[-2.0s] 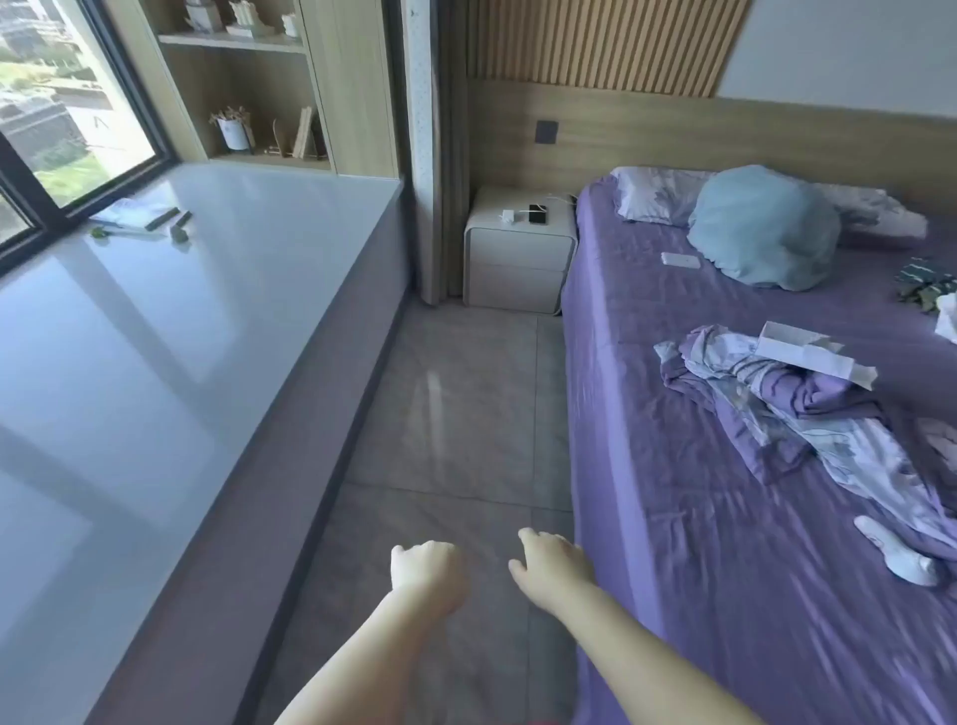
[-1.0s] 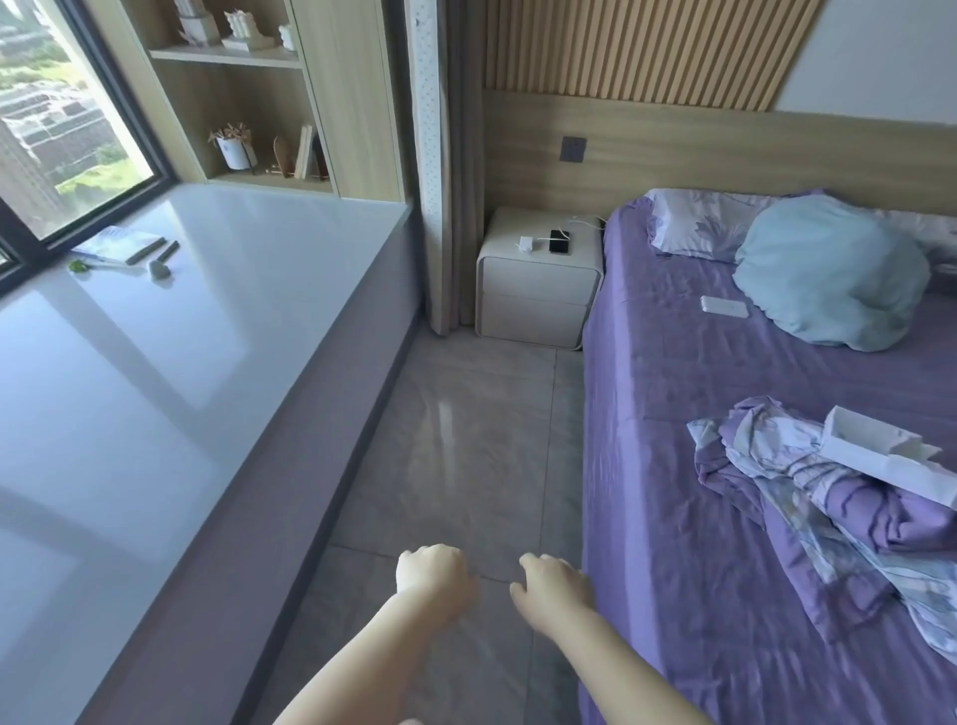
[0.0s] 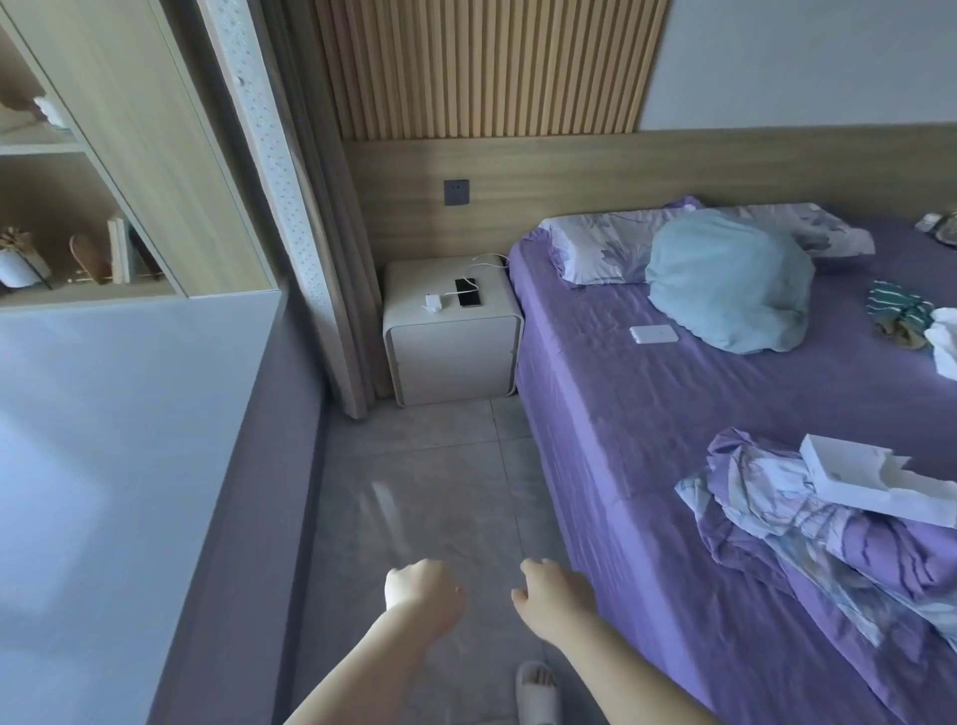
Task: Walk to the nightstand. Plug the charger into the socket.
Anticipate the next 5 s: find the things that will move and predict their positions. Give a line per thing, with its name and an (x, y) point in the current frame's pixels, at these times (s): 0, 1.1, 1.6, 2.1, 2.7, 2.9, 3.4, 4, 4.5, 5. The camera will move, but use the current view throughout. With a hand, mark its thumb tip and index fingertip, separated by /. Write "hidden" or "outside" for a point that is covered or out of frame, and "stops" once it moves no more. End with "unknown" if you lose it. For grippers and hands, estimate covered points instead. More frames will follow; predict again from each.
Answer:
left hand: (450, 581)/(437, 593) (463, 382)/(460, 392) (445, 331)/(441, 341) (476, 296)/(470, 304) (469, 281)/(468, 285) (456, 274)/(452, 280) (446, 270)/(439, 282) (452, 272)/(447, 283) (438, 295)/(427, 296) (438, 296)/(426, 296)
right hand: (517, 582)/(528, 572) (508, 376)/(518, 379) (485, 331)/(494, 336) (506, 286)/(517, 282) (498, 277)/(505, 278) (483, 273)/(489, 270) (459, 267)/(467, 275) (463, 267)/(465, 272) (455, 282)/(451, 286) (457, 288)/(452, 292)

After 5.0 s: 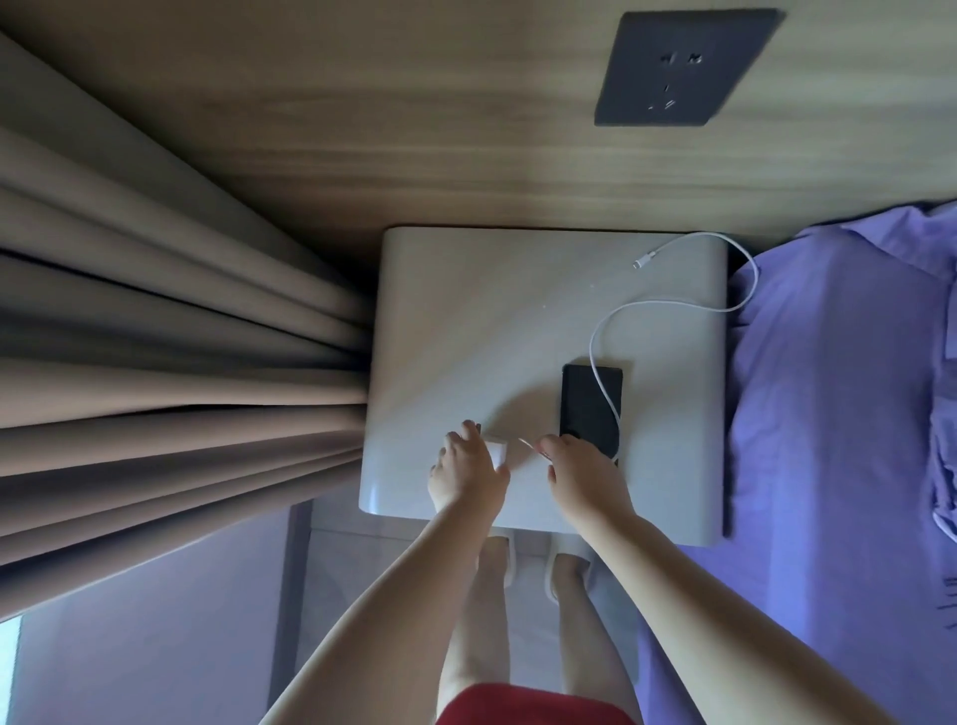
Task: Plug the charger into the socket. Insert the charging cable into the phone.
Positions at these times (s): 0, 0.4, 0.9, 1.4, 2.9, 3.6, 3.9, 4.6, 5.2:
white charger plug: (495, 453) (514, 371) (621, 253) hidden (663, 188) (683, 125) (670, 123) (669, 109) (674, 108)
white charging cable: (592, 356) (595, 373) (600, 372) (607, 383) (590, 417) (591, 426) (592, 429) (596, 420) (599, 418)
left hand: (501, 457)/(470, 429) (533, 379)/(494, 340) (602, 266)/(590, 291) (620, 261)/(646, 234) (612, 291)/(621, 322) (593, 288)/(607, 325) (597, 291)/(610, 329) (604, 278)/(616, 313) (583, 323)/(610, 323)
right hand: (559, 457)/(543, 444) (523, 416)/(515, 403) (612, 266)/(599, 295) (644, 212)/(644, 207) (675, 183)/(658, 184) (701, 118)/(701, 113) (670, 116)/(667, 125) (673, 83)/(672, 103) (616, 384)/(593, 347)

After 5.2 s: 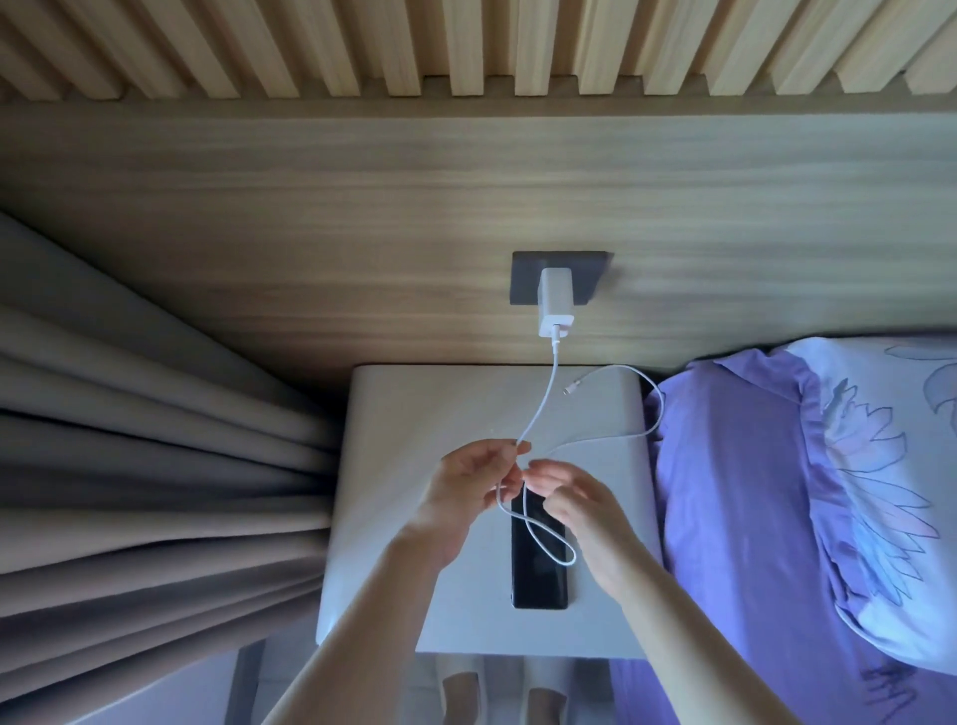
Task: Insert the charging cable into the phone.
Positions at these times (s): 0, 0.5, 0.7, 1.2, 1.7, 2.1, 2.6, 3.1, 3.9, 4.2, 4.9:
white charging cable: (538, 531) (534, 468) (516, 464) (443, 539) (444, 526) (488, 555) (462, 531) (462, 533) (476, 540) (488, 545) (563, 549)
black smartphone: (540, 547) (540, 547) (540, 547) (540, 547) (540, 547) (540, 547) (540, 547) (542, 541) (572, 519) (588, 481) (537, 419)
left hand: (510, 451)/(530, 451) (498, 562)/(534, 530) (500, 500)/(513, 512) (390, 471)/(401, 476) (373, 460)/(370, 442) (459, 508)/(445, 476) (545, 555)/(513, 521) (551, 557)/(502, 539) (566, 517)/(556, 520) (579, 482)/(574, 476) (511, 421)/(523, 420)
right hand: (543, 500)/(522, 469) (536, 478)/(525, 476) (550, 460)/(529, 464) (564, 470)/(561, 469) (584, 492)/(585, 487) (592, 543)/(592, 537) (615, 592)/(610, 563) (596, 570)/(592, 564) (628, 547)/(622, 538) (654, 531)/(635, 528) (627, 546)/(602, 580)

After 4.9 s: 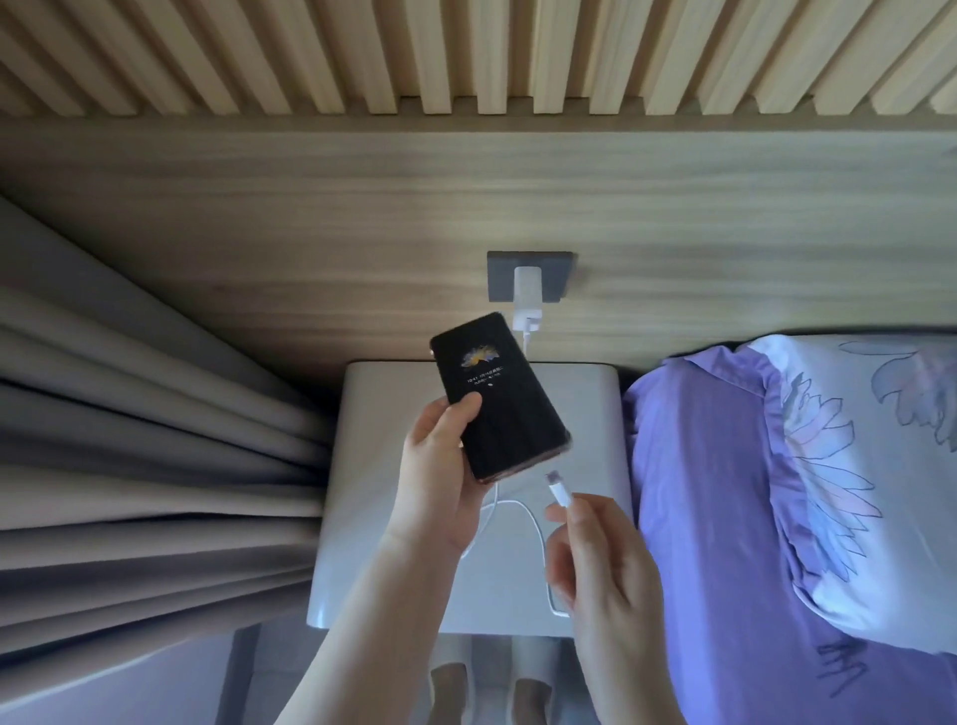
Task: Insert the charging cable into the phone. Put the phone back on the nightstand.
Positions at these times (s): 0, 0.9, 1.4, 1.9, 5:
white charging cable: (516, 504) (442, 538) (481, 569) (457, 528) (464, 581)
black smartphone: (501, 396) (439, 413) (432, 400) (437, 194) (380, 430)
left hand: (480, 400)/(490, 399) (422, 413)/(427, 411) (414, 408)/(426, 407) (305, 170)/(453, 199) (323, 444)/(350, 415)
right hand: (571, 501)/(548, 529) (479, 486)/(465, 528) (469, 486)/(461, 470) (530, 281)/(514, 194) (437, 447)/(418, 424)

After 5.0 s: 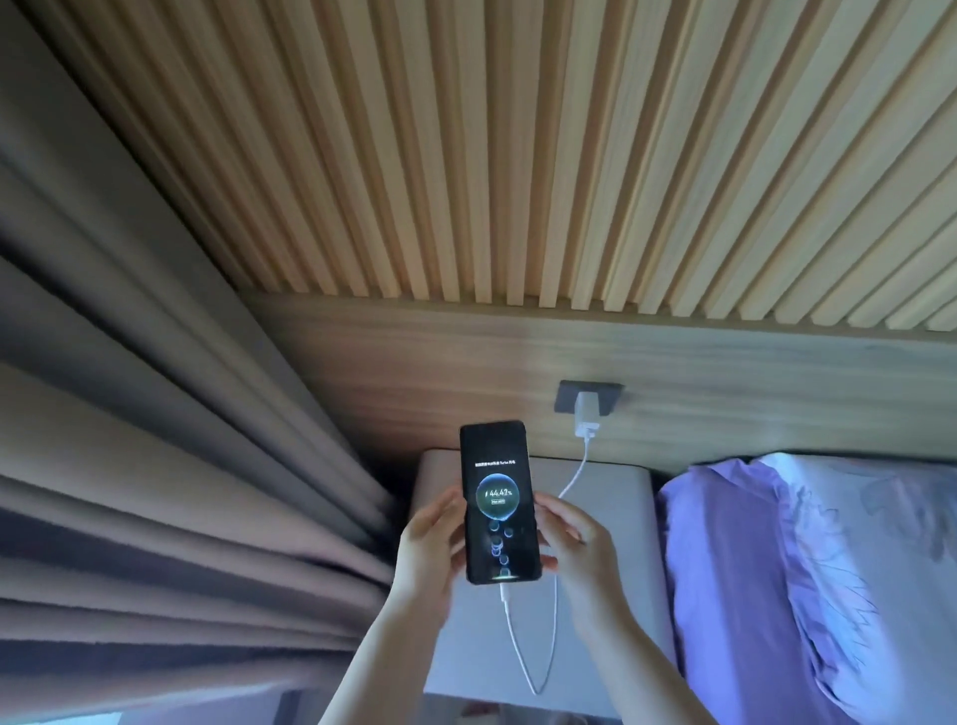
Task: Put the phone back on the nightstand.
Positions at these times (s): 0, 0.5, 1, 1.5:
white charging cable: (555, 613) (561, 534) (554, 543) (556, 543)
black smartphone: (499, 501) (499, 560) stops
left hand: (466, 506)/(485, 488) (479, 549)/(495, 543) (479, 548)/(492, 546) (478, 553)/(488, 553)
right hand: (536, 515)/(523, 499) (531, 575)/(515, 564) (516, 577)/(498, 570) (518, 580)/(499, 568)

